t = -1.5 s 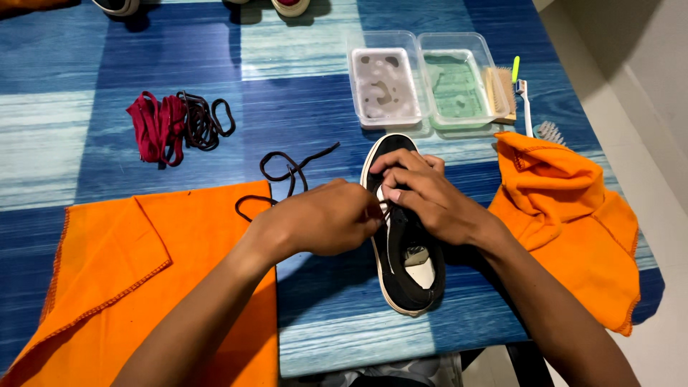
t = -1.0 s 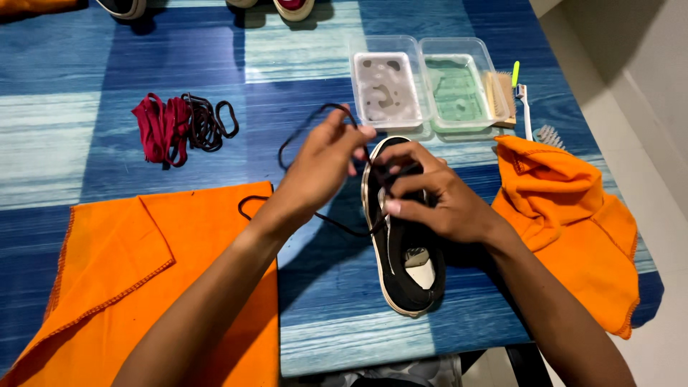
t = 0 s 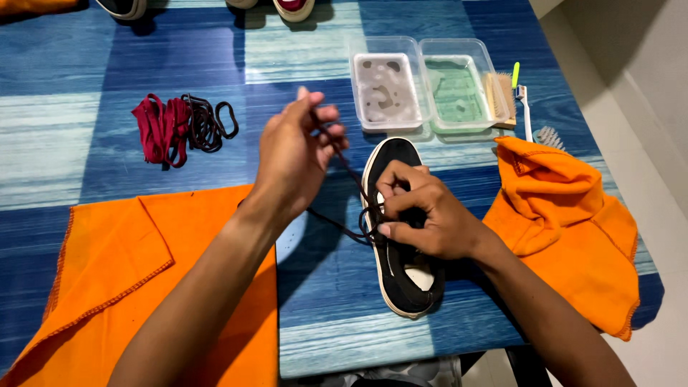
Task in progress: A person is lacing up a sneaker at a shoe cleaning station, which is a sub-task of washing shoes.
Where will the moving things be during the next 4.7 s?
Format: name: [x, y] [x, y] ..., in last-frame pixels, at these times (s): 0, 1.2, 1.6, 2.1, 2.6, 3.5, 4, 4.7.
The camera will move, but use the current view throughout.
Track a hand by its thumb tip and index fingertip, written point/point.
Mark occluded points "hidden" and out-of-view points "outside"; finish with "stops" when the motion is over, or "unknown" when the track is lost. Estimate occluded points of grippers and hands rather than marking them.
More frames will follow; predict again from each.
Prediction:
black and white sneaker: [404, 228] [404, 228] [402, 228] [413, 220] stops
dark round shoelace: [362, 193] [374, 205] [378, 205] [410, 198] [346, 209] [346, 209] [344, 209] [402, 199]
left hand: [304, 91]/[320, 98] [368, 142]/[381, 156] [374, 127]/[374, 126] [408, 187]/[411, 184] [416, 207]/[418, 209] [428, 207]/[431, 204] [431, 208]/[420, 201] [425, 240]/[387, 174]
right hand: [376, 229]/[398, 231] [409, 190]/[426, 196] [416, 233]/[428, 213] [437, 204]/[425, 194] [440, 201]/[427, 193] [446, 197]/[427, 197] [435, 182]/[438, 195] [442, 183]/[432, 166]

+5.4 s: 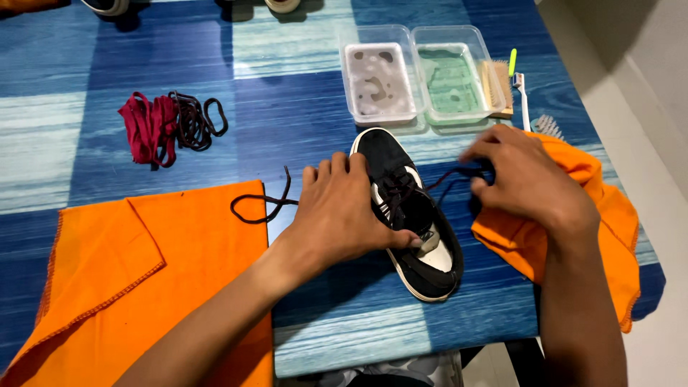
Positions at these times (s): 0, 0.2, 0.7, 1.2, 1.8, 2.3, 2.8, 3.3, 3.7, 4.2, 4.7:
black and white sneaker: [407, 214] [406, 214] [405, 217] [395, 218] stops
dark round shoelace: [400, 191] [401, 189] [400, 189] [397, 194] [400, 192] [399, 192] [396, 191] [394, 193] [390, 195] [385, 199] [382, 198]
left hand: [419, 246]/[363, 169] [420, 245]/[366, 191] [407, 236]/[369, 199] [393, 238]/[366, 200] [403, 241]/[365, 209] [400, 243]/[360, 223] [385, 227]/[371, 223] [363, 221]/[372, 223] [360, 219]/[370, 223] [365, 222]/[369, 221] [367, 219]/[373, 222]
right hand: [475, 183]/[463, 162] [431, 193]/[421, 184] [449, 181]/[436, 165] [442, 207]/[462, 215] [481, 164]/[473, 165] [463, 175]/[453, 175] [416, 185]/[409, 178] [409, 179]/[390, 185] [401, 202]/[399, 204] [393, 211]/[409, 218] [383, 214]/[398, 223]

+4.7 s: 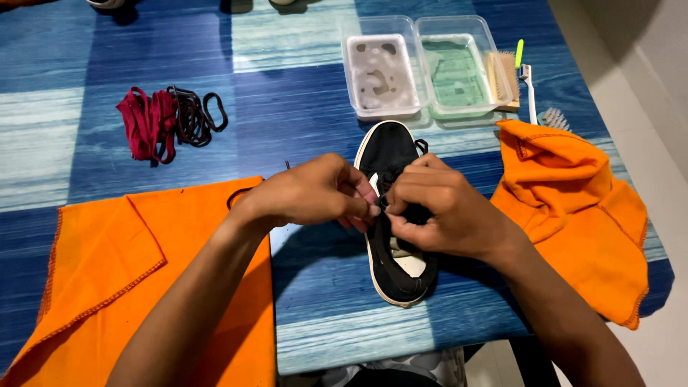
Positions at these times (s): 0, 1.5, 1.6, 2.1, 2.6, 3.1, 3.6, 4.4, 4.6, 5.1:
dark round shoelace: [386, 193] [388, 190] [372, 198] [388, 187] [383, 194] [362, 148] [360, 184] [380, 173] [386, 173] [360, 164]
left hand: [371, 215]/[377, 218] [350, 198]/[351, 202] [304, 181]/[299, 191] [370, 212]/[371, 204] [366, 219]/[352, 249] [370, 168]/[391, 141] [377, 123]/[348, 113] [356, 144]/[362, 122] [376, 166]/[377, 149] [304, 116]/[304, 138]
right hand: [387, 210]/[403, 219] [423, 158]/[392, 166] [423, 158]/[393, 165] [404, 161]/[388, 168] [399, 172]/[388, 168] [381, 173]/[375, 141] [386, 206]/[369, 207] [396, 175]/[402, 168] [430, 141]/[436, 146] [500, 100]/[491, 129]

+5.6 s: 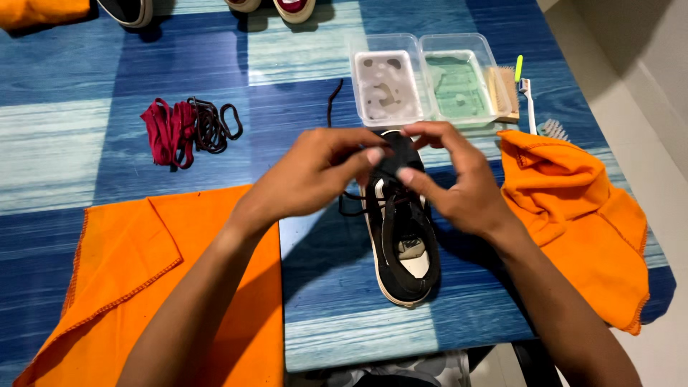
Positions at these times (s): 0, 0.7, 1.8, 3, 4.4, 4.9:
dark round shoelace: [385, 185] [354, 172] [395, 186] [408, 194] [417, 195] [414, 193]
left hand: [372, 154]/[393, 154] [297, 100]/[312, 115] [384, 167]/[385, 168] [415, 213]/[413, 219] [410, 243]/[383, 184] [411, 252]/[365, 187]
right hand: [401, 174]/[403, 130] [466, 124]/[462, 151] [406, 232]/[428, 206] [435, 203]/[438, 220] [497, 129]/[491, 137] [443, 168]/[456, 119]

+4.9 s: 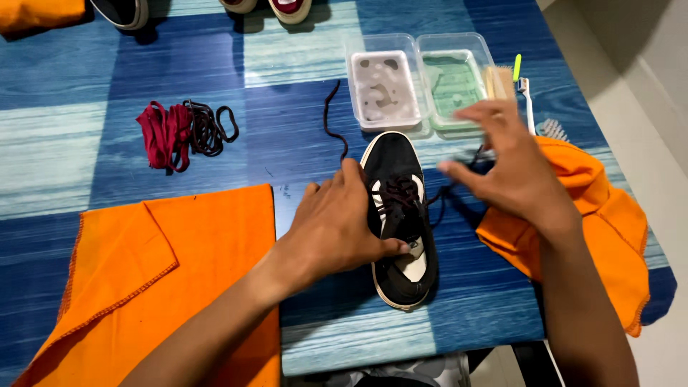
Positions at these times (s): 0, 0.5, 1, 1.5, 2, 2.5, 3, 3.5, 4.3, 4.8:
dark round shoelace: [411, 193] [413, 191] [409, 191] [398, 183] [403, 174] [407, 160] [414, 166] [406, 168] [409, 165] [405, 190]
left hand: [407, 253]/[361, 188] [382, 228]/[372, 206] [361, 201]/[360, 204] [359, 166]/[308, 131] [387, 170]/[400, 147] [434, 194]/[424, 195] [429, 162]/[428, 169] [408, 152]/[408, 160] [374, 122]/[385, 145] [357, 169]/[346, 202]
right hand: [439, 168]/[452, 118] [461, 158]/[464, 143] [518, 96]/[530, 91] [441, 156]/[452, 179] [412, 161]/[408, 165] [418, 164]/[410, 150] [415, 200]/[414, 193] [404, 164]/[392, 157] [465, 128]/[463, 150] [440, 176]/[464, 203]

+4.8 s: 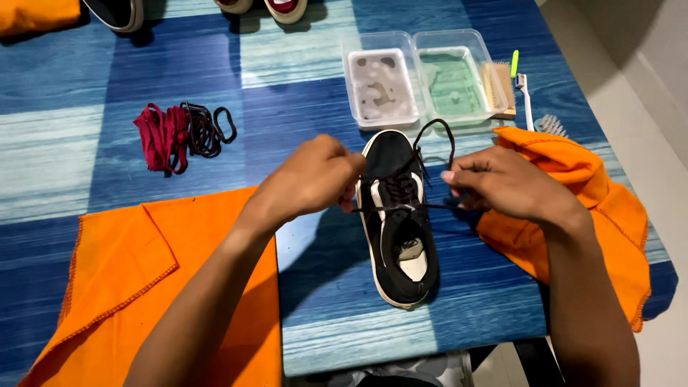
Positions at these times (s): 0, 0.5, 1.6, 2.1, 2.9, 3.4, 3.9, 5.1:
left hand: [358, 167]/[347, 201] [371, 162]/[349, 124] [392, 143]/[401, 167] [394, 177]/[418, 173] [402, 182]/[408, 190] [406, 178]/[406, 187] [404, 203]/[406, 197] [375, 234]/[369, 219]
right hand: [441, 174]/[466, 201] [455, 141]/[491, 142] [428, 190]/[419, 199] [417, 202]/[402, 173] [410, 192]/[425, 165] [406, 201]/[411, 190] [398, 193]/[402, 187] [456, 190]/[458, 202]

